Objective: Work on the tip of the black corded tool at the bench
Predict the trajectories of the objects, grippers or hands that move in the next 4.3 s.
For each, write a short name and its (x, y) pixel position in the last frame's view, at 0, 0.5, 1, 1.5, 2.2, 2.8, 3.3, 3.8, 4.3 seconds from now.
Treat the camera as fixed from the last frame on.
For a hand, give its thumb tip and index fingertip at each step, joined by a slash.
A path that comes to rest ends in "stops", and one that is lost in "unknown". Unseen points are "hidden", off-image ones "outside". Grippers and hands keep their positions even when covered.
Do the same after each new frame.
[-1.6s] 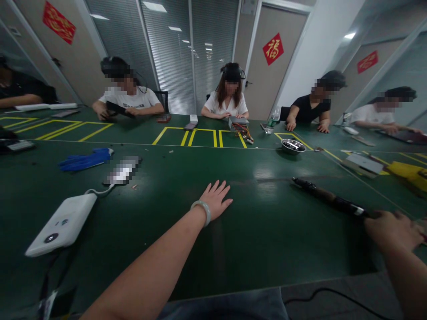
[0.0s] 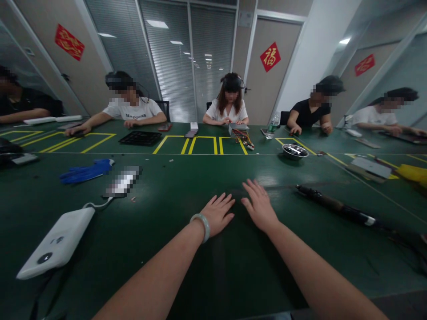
black corded electric screwdriver: (336, 205) (334, 204) (318, 202) (218, 194) (204, 197) (207, 200) stops
right hand: (244, 199)/(243, 185) (382, 217)/(386, 208) (354, 211)/(341, 208) (238, 197)/(235, 190) (265, 209)/(264, 209) (252, 212)/(252, 212) (248, 215)/(248, 215) (246, 214)/(247, 214) (245, 211)/(246, 212)

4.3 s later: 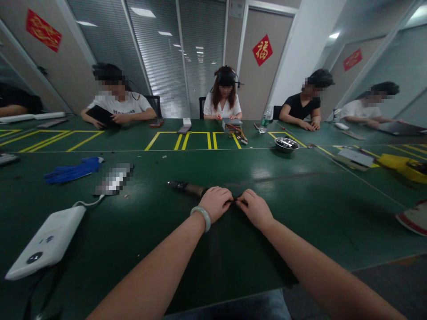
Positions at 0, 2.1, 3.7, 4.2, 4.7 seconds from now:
black corded electric screwdriver: (200, 191) (309, 195) (313, 195) (305, 193) (224, 190)
right hand: (239, 202)/(239, 202) (215, 210)/(206, 195) (360, 206)/(365, 199) (317, 204)/(322, 194) (243, 203)/(245, 185)

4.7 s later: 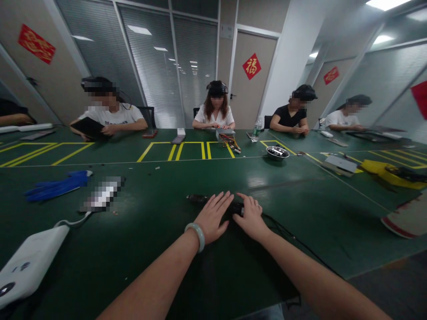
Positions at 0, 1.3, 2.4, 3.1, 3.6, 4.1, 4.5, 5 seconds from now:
black corded electric screwdriver: (217, 204) (183, 205) (185, 205) (184, 205) (181, 205) (179, 206) (194, 206) (249, 203)
left hand: (228, 221)/(234, 197) (215, 213)/(218, 204) (218, 212)/(222, 210) (218, 211)/(221, 210) (217, 212)/(219, 209) (217, 212)/(219, 207) (217, 211)/(220, 206) (224, 221)/(222, 203)
right hand: (237, 214)/(239, 196) (237, 203)/(235, 203) (228, 213)/(228, 212) (226, 211)/(227, 212) (226, 211)/(226, 210) (224, 210)/(224, 209) (241, 203)/(241, 203) unknown

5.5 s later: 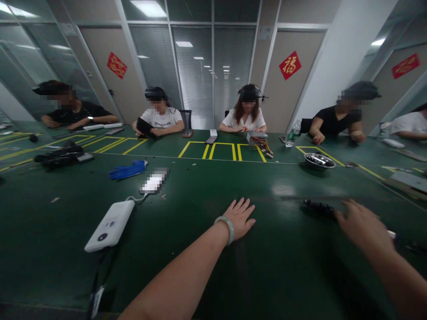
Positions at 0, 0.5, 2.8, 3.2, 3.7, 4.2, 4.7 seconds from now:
black corded electric screwdriver: (344, 217) (344, 217) (333, 216) (242, 203) (226, 204) stops

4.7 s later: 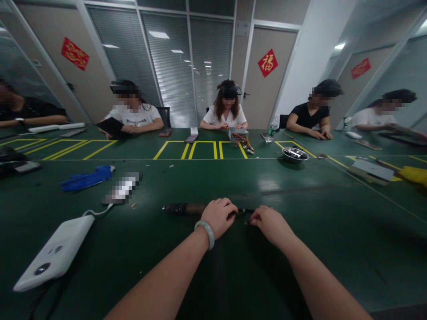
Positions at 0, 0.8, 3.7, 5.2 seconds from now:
black corded electric screwdriver: (199, 210) (199, 208) (363, 225) hidden
right hand: (254, 221)/(252, 222) (245, 217)/(245, 215) (209, 237)/(201, 219) unknown

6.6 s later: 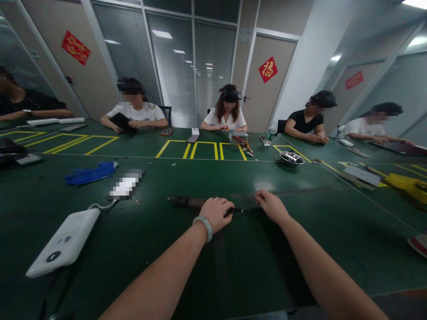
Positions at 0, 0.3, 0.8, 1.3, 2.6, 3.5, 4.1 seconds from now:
black corded electric screwdriver: (201, 204) (203, 203) (204, 204) (203, 202) (203, 204) (266, 207) (308, 210)
left hand: (233, 214)/(235, 209) (233, 213)/(234, 209) (235, 213)/(236, 210) (235, 213)/(237, 211) (234, 213)/(237, 209) (237, 221)/(239, 203) (238, 223)/(241, 209)
right hand: (258, 198)/(257, 199) (248, 216)/(245, 213) (252, 220)/(252, 219) (244, 214)/(243, 213) (241, 213)/(239, 211) unknown

